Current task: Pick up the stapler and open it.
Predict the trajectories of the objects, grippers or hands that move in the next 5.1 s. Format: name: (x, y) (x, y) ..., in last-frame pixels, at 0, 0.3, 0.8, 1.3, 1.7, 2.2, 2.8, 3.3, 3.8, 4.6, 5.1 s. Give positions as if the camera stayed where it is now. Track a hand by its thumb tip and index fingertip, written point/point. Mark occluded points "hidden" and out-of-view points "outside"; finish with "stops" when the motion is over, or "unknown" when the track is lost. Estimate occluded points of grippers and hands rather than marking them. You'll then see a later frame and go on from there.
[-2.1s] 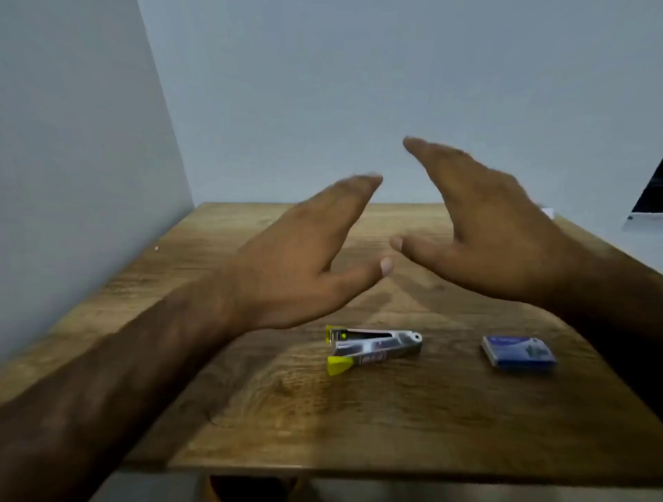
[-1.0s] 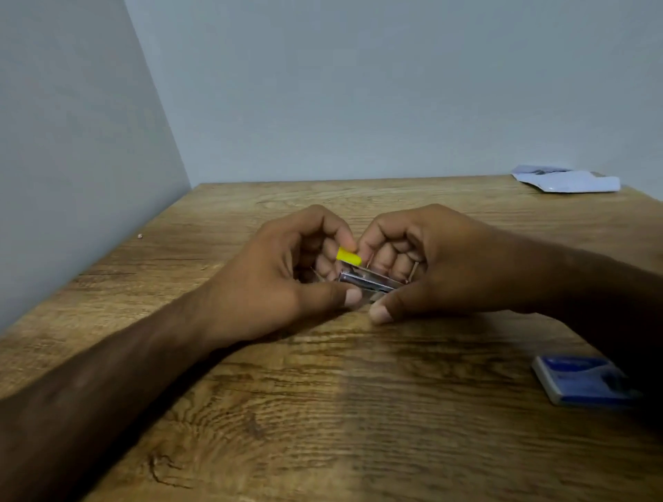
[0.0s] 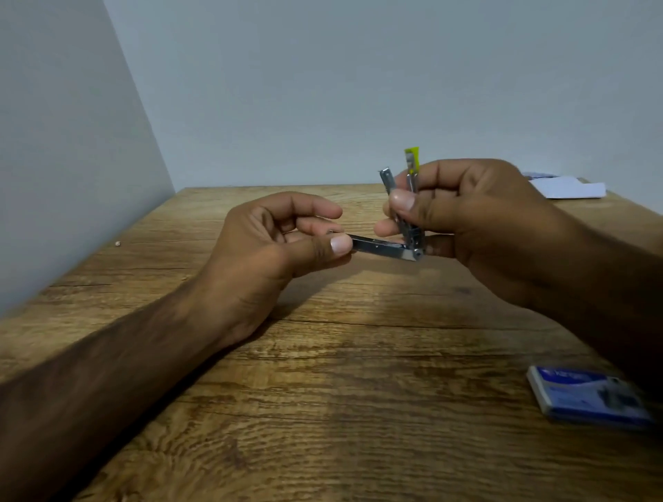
silver stapler with yellow tips: (402, 230) (364, 277) (354, 293) (375, 310) (368, 314) (367, 323) (323, 333) (322, 330) (296, 330) (269, 355) (264, 355)
left hand: (348, 252)/(341, 216) (307, 266)/(309, 235) (295, 309)/(330, 285) (372, 316)/(387, 281) (362, 325)/(400, 299) (371, 311)/(354, 301) (347, 303)/(366, 315) (347, 295)/(359, 283) (339, 275)/(352, 277) (341, 273)/(344, 271) (348, 275)/(350, 276)
right hand: (391, 201)/(390, 193) (405, 258)/(389, 242) (411, 301)/(403, 280) (391, 326)/(375, 292) (391, 331)/(354, 271) (386, 331)/(355, 276) (382, 320)/(360, 266) (379, 248)/(376, 213) (380, 265)/(359, 252) (358, 285)/(340, 273) (351, 275)/(352, 283)

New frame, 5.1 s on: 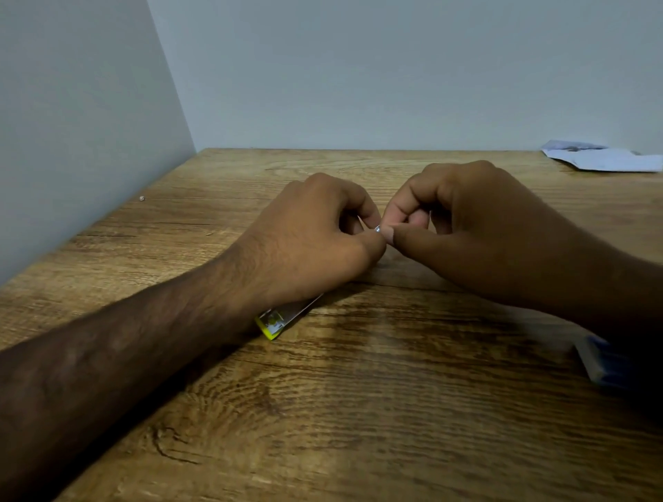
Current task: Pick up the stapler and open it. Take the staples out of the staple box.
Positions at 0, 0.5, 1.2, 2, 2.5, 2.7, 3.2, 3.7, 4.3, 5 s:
silver stapler with yellow tips: (293, 311) (347, 270) (394, 300) (396, 307) (446, 327) (438, 323) (358, 316) stops
blue staple box: (611, 362) (611, 362) (611, 362) (611, 362) (628, 359) (620, 360) (621, 358) (630, 376) (629, 379) (639, 406)
short strip of staples: (378, 229) (394, 201) outside outside hidden hidden hidden hidden hidden hidden
left hand: (383, 235)/(383, 238) (371, 241)/(394, 247) (410, 270)/(425, 280) (408, 279)/(427, 292) (413, 289)/(432, 299) (414, 286)/(421, 297) (491, 192)/(487, 214) (610, 403)/(596, 357) (585, 423)/(548, 387) (586, 418)/(548, 388)
right hand: (387, 233)/(387, 242) (400, 188)/(400, 212) outside outside outside (650, 384)/(613, 343) outside/(622, 333) outside/(653, 380) outside (538, 375)/(597, 382)

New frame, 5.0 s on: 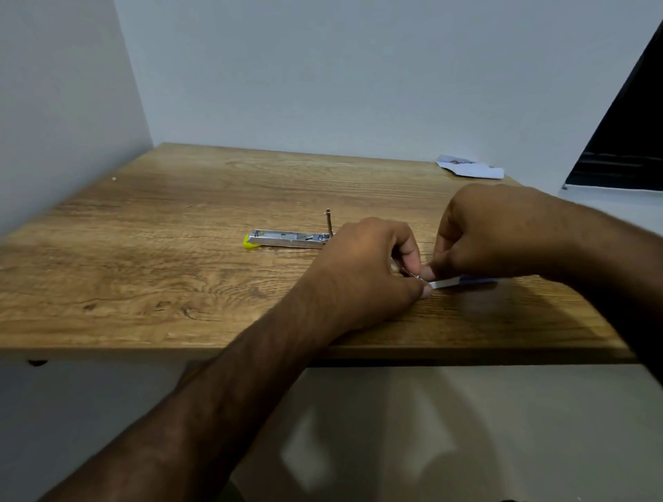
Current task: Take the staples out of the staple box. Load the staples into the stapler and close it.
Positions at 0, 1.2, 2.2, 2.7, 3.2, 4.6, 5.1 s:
silver stapler with yellow tips: (306, 239) (306, 239) (306, 239) (306, 239) (344, 223) stops
short strip of staples: hidden hidden (439, 211) (370, 183) (349, 212) (344, 220) (346, 223)
left hand: (434, 285)/(417, 273) (435, 287)/(420, 272) (430, 283)/(417, 261) (321, 237)/(321, 189) (343, 234)/(332, 229) (338, 236)/(329, 233) (339, 236)/(328, 233)
right hand: (414, 271)/(442, 271) (427, 269)/(431, 262) (452, 229)/(436, 212) (376, 193)/(366, 178) (363, 212)/(346, 203) (356, 213)/(340, 210) (353, 217)/(336, 218)

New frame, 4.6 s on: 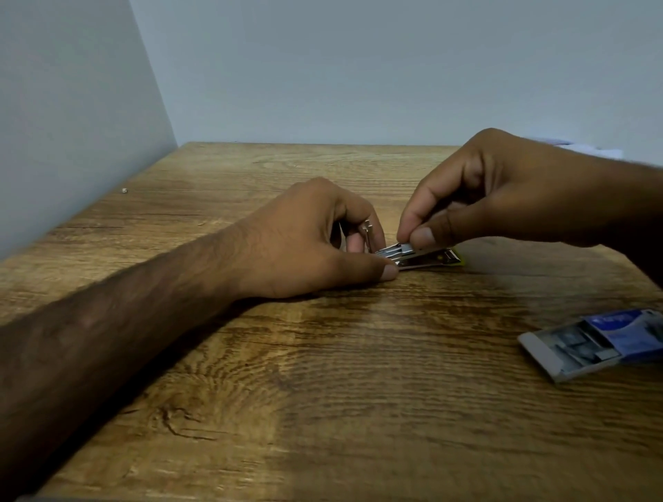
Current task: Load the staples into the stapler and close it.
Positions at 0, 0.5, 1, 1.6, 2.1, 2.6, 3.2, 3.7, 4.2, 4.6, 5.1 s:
silver stapler with yellow tips: (409, 258) (415, 260) (412, 263) (414, 262) (407, 261) (409, 259) (401, 261) stops
short strip of staples: (406, 247) (408, 249) (407, 252) (410, 246) (405, 231) (409, 220) (406, 241) (405, 249) hidden hidden hidden
right hand: (426, 239)/(399, 233) (416, 240)/(393, 243) (415, 243)/(387, 249) (418, 237)/(394, 246) (419, 221)/(394, 224) (427, 218)/(399, 217) (425, 247)/(400, 232) (423, 259)/(396, 240) (420, 262)/(397, 246) (425, 247)/(402, 239) (426, 249)/(403, 246)

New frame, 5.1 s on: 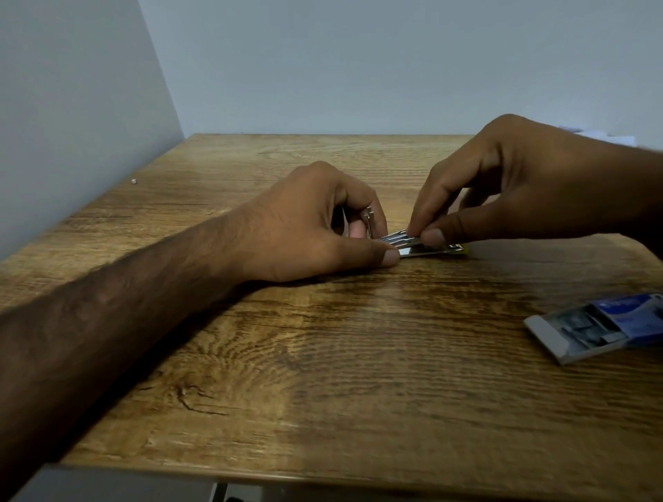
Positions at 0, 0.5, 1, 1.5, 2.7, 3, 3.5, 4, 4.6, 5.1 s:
silver stapler with yellow tips: (405, 245) (398, 243) (391, 234) (378, 227) (378, 235) (378, 235) (368, 225) (377, 193) (395, 227) (400, 223)
left hand: (397, 255)/(386, 248) (392, 254)/(377, 248) (383, 245)/(373, 238) (375, 243)/(366, 225) (375, 226)/(367, 202) (377, 222)/(382, 216) (350, 241)/(346, 226) (348, 166)/(339, 135) (384, 205)/(389, 207) (391, 203)/(389, 208)
right hand: (432, 234)/(409, 231) (419, 237)/(387, 239) (428, 232)/(403, 221) (429, 239)/(424, 209) (422, 236)/(410, 214) (417, 235)/(406, 210) (424, 222)/(416, 199) (443, 141)/(434, 115) (394, 174)/(393, 166) (398, 177)/(386, 162)

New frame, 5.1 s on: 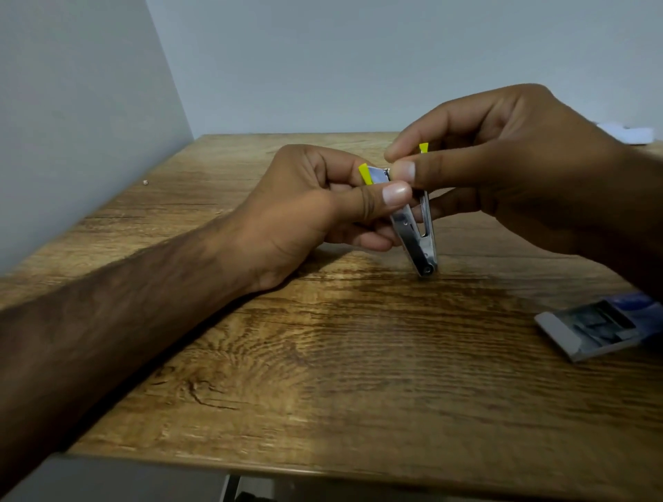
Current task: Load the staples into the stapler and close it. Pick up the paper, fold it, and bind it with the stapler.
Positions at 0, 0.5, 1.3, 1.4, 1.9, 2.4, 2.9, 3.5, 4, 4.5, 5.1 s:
silver stapler with yellow tips: (409, 220) (383, 182) (387, 194) (388, 206) (374, 271) (380, 283) stops
white paper: (624, 132) (624, 132) (624, 132) (624, 132) (624, 132) (624, 132) (624, 132) outside outside (450, 181) (402, 182)
left hand: (400, 200)/(398, 205) (376, 172)/(376, 185) (397, 215)/(384, 169) (389, 231)/(387, 176) (386, 280)/(407, 173) (382, 169)/(372, 114) (603, 149)/(609, 104) (589, 150)/(579, 154) (523, 177)/(524, 172) (416, 230)/(418, 214) (392, 221)/(377, 219)
right hand: (407, 174)/(394, 159) (383, 209)/(362, 135) (411, 214)/(374, 185) (414, 223)/(374, 194) (405, 282)/(369, 255) (485, 150)/(471, 145) (628, 160)/(623, 113) (614, 154)/(612, 124) (566, 177)/(545, 166) (439, 220)/(418, 208) (441, 224)/(432, 213)

